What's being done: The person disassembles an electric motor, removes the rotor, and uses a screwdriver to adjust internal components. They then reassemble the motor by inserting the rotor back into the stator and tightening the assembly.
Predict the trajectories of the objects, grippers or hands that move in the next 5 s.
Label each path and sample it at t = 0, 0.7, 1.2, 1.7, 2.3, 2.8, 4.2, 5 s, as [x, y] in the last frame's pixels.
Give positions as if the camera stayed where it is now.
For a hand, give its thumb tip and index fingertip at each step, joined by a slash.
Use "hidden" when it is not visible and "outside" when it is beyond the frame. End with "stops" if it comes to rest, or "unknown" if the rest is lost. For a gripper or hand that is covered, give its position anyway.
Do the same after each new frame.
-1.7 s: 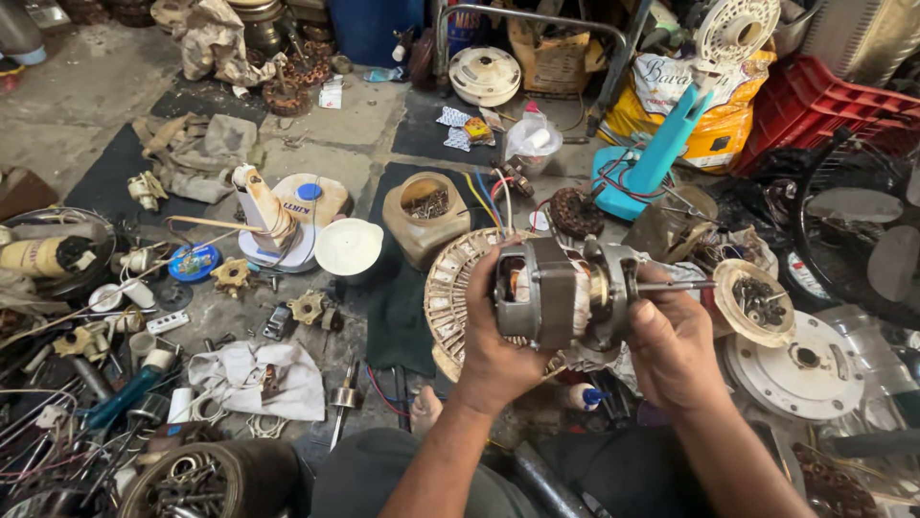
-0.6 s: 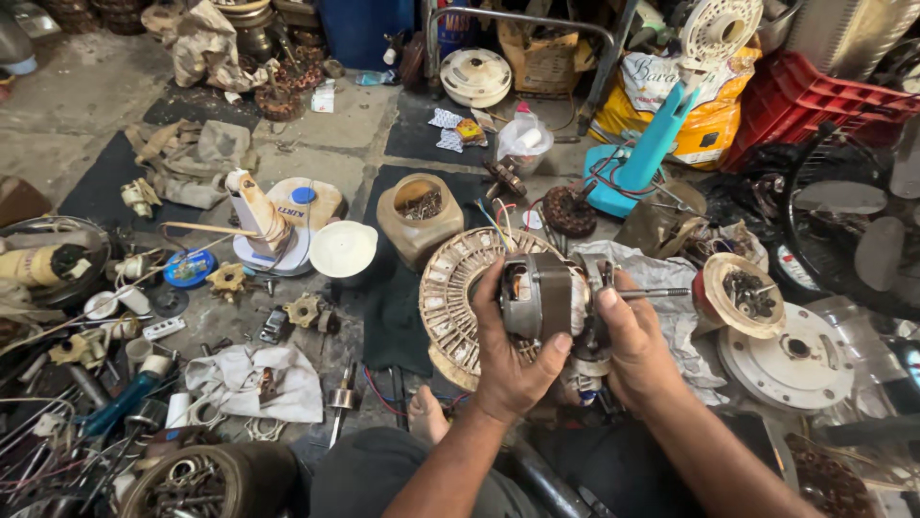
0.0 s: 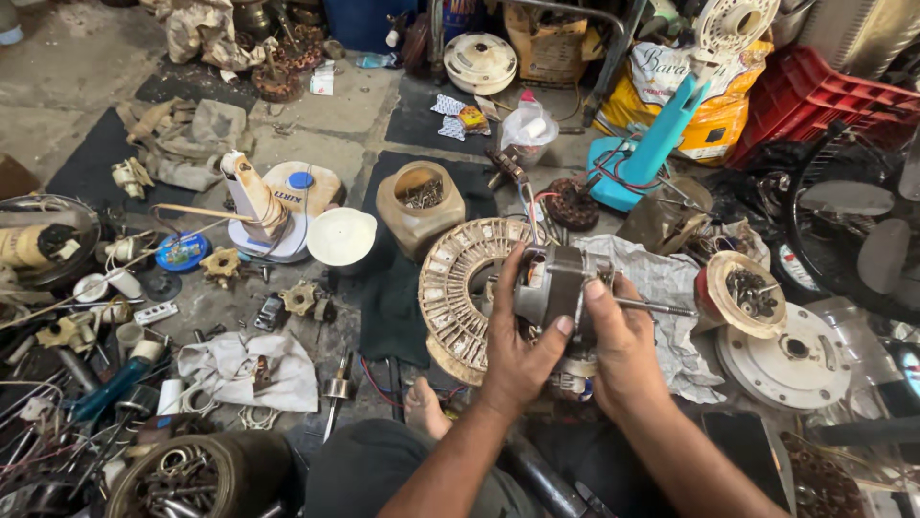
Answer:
grey electric motor with copper-wound stator: [552, 289] [554, 304] [521, 289] [491, 278] [487, 262] [466, 263] [501, 283] [514, 298]
motor end cover with rotor shaft: [592, 298] [584, 309] [538, 286] [525, 282] [523, 266] [499, 265] hidden hidden
left hand: [567, 323]/[519, 246] [576, 341]/[550, 276] [538, 311]/[520, 273] [541, 310]/[461, 247] [538, 305]/[447, 239] [514, 284]/[440, 233] [522, 319]/[497, 254] [552, 373]/[549, 356]
right hand: [597, 292]/[591, 270] [634, 263]/[580, 256] [573, 259]/[543, 250] [607, 300]/[613, 306] [597, 282]/[601, 313] [558, 280]/[570, 280] [615, 317]/[610, 321] [552, 356]/[536, 343]

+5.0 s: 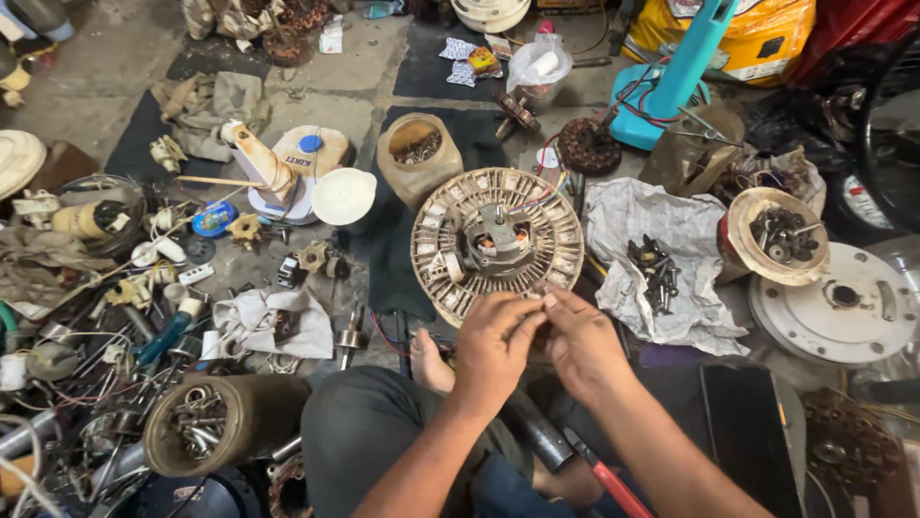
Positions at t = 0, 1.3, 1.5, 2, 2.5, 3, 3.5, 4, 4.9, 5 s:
grey electric motor with copper-wound stator: [499, 240] [489, 230] [491, 231] [490, 239] [495, 237] [492, 229] [514, 277] [501, 271] [484, 264] [485, 263]
yellow-handled screwdriver: [449, 358] [449, 358] [449, 358] [449, 358] [449, 358] [457, 346] [553, 314] [516, 227] [434, 221] [424, 220]
left hand: [538, 314]/[534, 297] [468, 193]/[456, 194] [472, 198]/[459, 196] [475, 206]/[459, 206] [477, 218]/[477, 213] [502, 275]/[472, 207] [522, 316]/[493, 238] [511, 312]/[474, 245] [509, 299]/[475, 233] [508, 299]/[474, 233]
right hand: [551, 299]/[536, 286] [533, 247]/[539, 240] [538, 251]/[540, 243] [550, 260]/[553, 251] [485, 374]/[488, 370] [497, 371]/[496, 353] [577, 354]/[569, 348] [535, 231]/[562, 174] [489, 219]/[501, 169] [489, 216]/[493, 168]

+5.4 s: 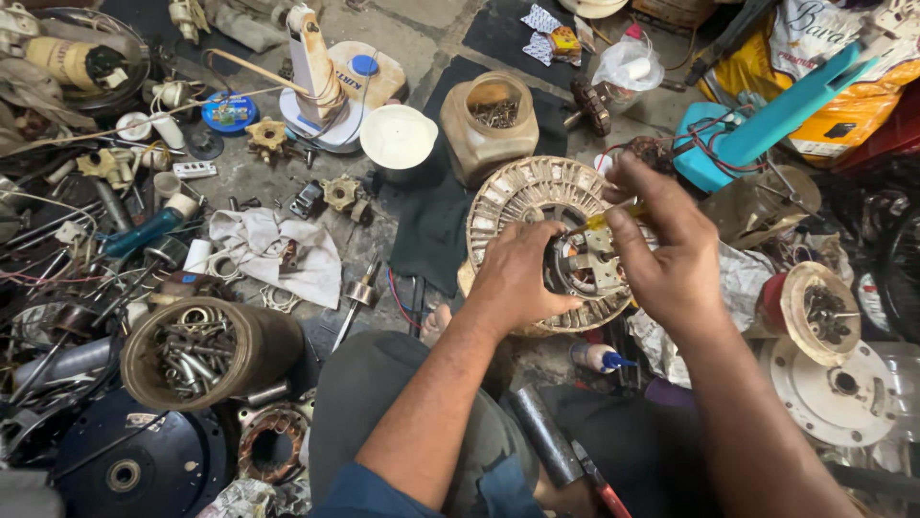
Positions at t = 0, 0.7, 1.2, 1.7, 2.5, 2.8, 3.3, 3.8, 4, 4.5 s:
right hand: [609, 217]/[626, 163] [605, 218]/[627, 157] [614, 221]/[634, 160] [602, 222]/[616, 168] [604, 222]/[623, 168] [606, 220]/[618, 174] [604, 229]/[621, 173] [599, 226]/[616, 177] [604, 226]/[618, 174] [595, 231]/[623, 173]

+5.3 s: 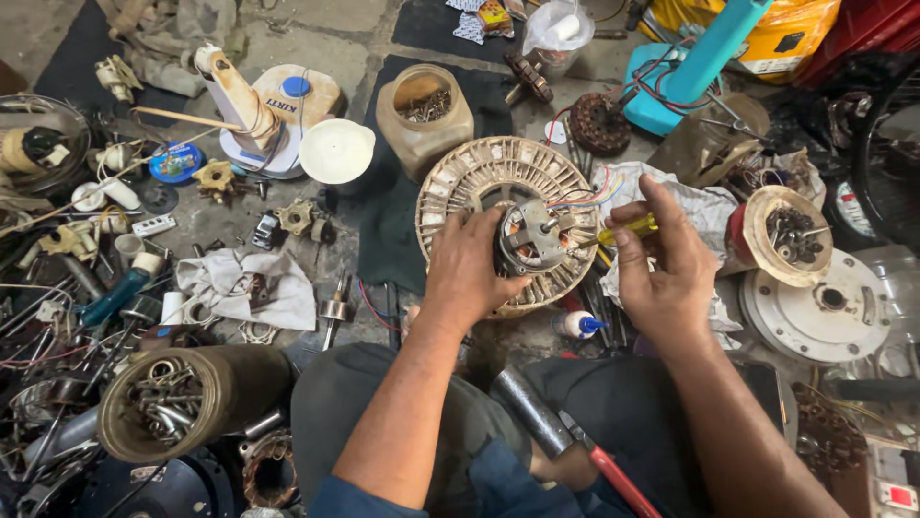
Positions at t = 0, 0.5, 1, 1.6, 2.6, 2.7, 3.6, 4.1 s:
yellow-handled screwdriver: [624, 230] [619, 231] [617, 228] [618, 230] [606, 237] [598, 239] [587, 240] [587, 241]
right hand: [623, 228]/[649, 176] [617, 234]/[639, 174] [613, 228]/[620, 167] [613, 225]/[626, 167] [619, 247]/[608, 221] [610, 246]/[625, 231] [619, 242]/[598, 230] [617, 237]/[587, 227]

